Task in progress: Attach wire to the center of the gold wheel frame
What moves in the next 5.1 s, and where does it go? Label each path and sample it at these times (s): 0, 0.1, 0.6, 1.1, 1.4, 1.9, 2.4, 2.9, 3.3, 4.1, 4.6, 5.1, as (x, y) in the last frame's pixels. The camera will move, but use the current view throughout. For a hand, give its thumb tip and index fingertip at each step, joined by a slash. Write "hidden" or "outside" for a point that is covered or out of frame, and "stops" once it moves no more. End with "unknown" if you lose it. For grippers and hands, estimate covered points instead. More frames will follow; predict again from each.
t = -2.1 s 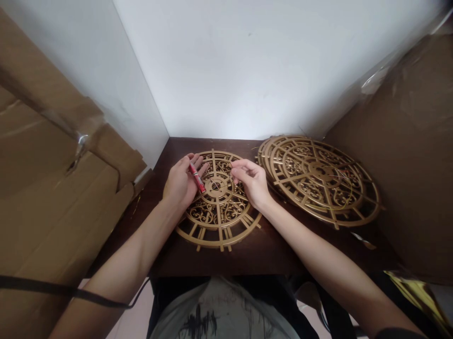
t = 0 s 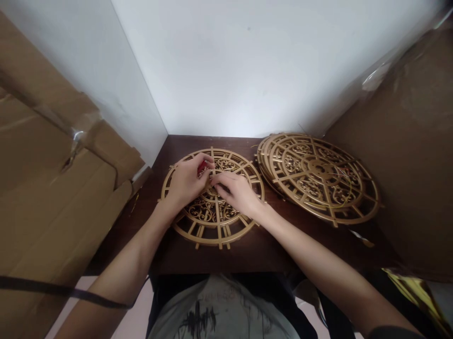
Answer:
red lighter: (202, 167) (204, 168) (201, 167) (201, 166) (202, 168) (204, 169) (204, 171) (205, 171) (203, 170) (188, 167) (214, 184) (205, 175)
left hand: (210, 170)/(214, 164) (208, 172)/(214, 166) (205, 173)/(209, 164) (204, 174)/(208, 164) (207, 173)/(209, 165) (208, 173)/(208, 166) (207, 172)/(209, 167) (209, 173)/(211, 169) (208, 171)/(210, 167) (190, 149)/(195, 140) (219, 177)/(229, 176) (222, 170)/(216, 159)
right hand: (218, 186)/(211, 189) (218, 186)/(211, 190) (219, 187)/(210, 190) (228, 170)/(224, 169) (227, 171)/(223, 170) (227, 172)/(222, 171) (226, 172)/(221, 172) (226, 173)/(221, 172) (226, 173)/(222, 172) (229, 168)/(226, 167) stops

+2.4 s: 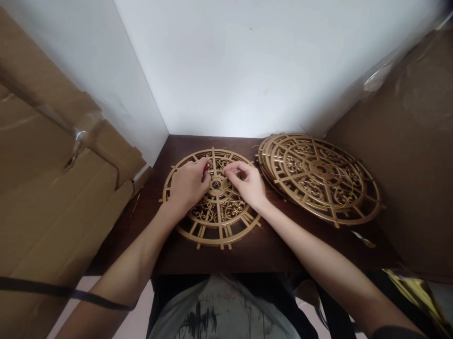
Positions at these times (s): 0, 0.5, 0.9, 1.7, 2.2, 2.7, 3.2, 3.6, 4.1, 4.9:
red lighter: (205, 170) (206, 170) (204, 170) (190, 167) (216, 184) (207, 175) (209, 173) (211, 172) (209, 173) (219, 172)
left hand: (208, 172)/(210, 167) (210, 173)/(212, 168) (210, 171)/(211, 167) (192, 149)/(197, 140) (221, 177)/(231, 176) (223, 170)/(218, 159) (225, 171)/(218, 159) (227, 173)/(222, 161) (224, 171)/(219, 160) (229, 171)/(229, 163)

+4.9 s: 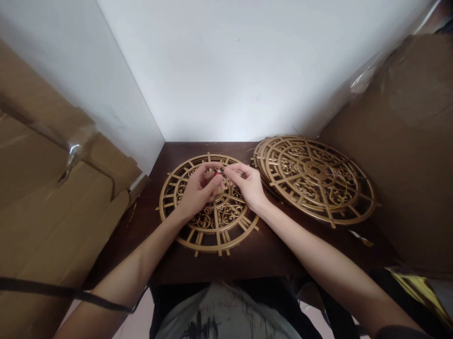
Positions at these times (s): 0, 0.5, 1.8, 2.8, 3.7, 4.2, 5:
red lighter: (214, 178) (215, 179) (215, 178) (203, 184) (204, 183) (215, 181) (215, 181)
left hand: (224, 177)/(224, 168) (225, 179)/(223, 169) (225, 179)/(222, 172) (219, 174)/(211, 163) (220, 176)/(211, 164) (225, 178)/(224, 169) (223, 178)/(223, 171)

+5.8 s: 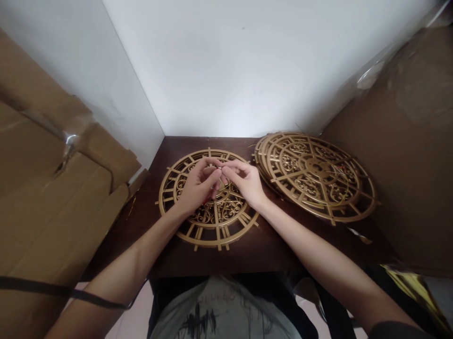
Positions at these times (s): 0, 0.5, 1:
red lighter: (212, 186) (209, 192) (216, 195)

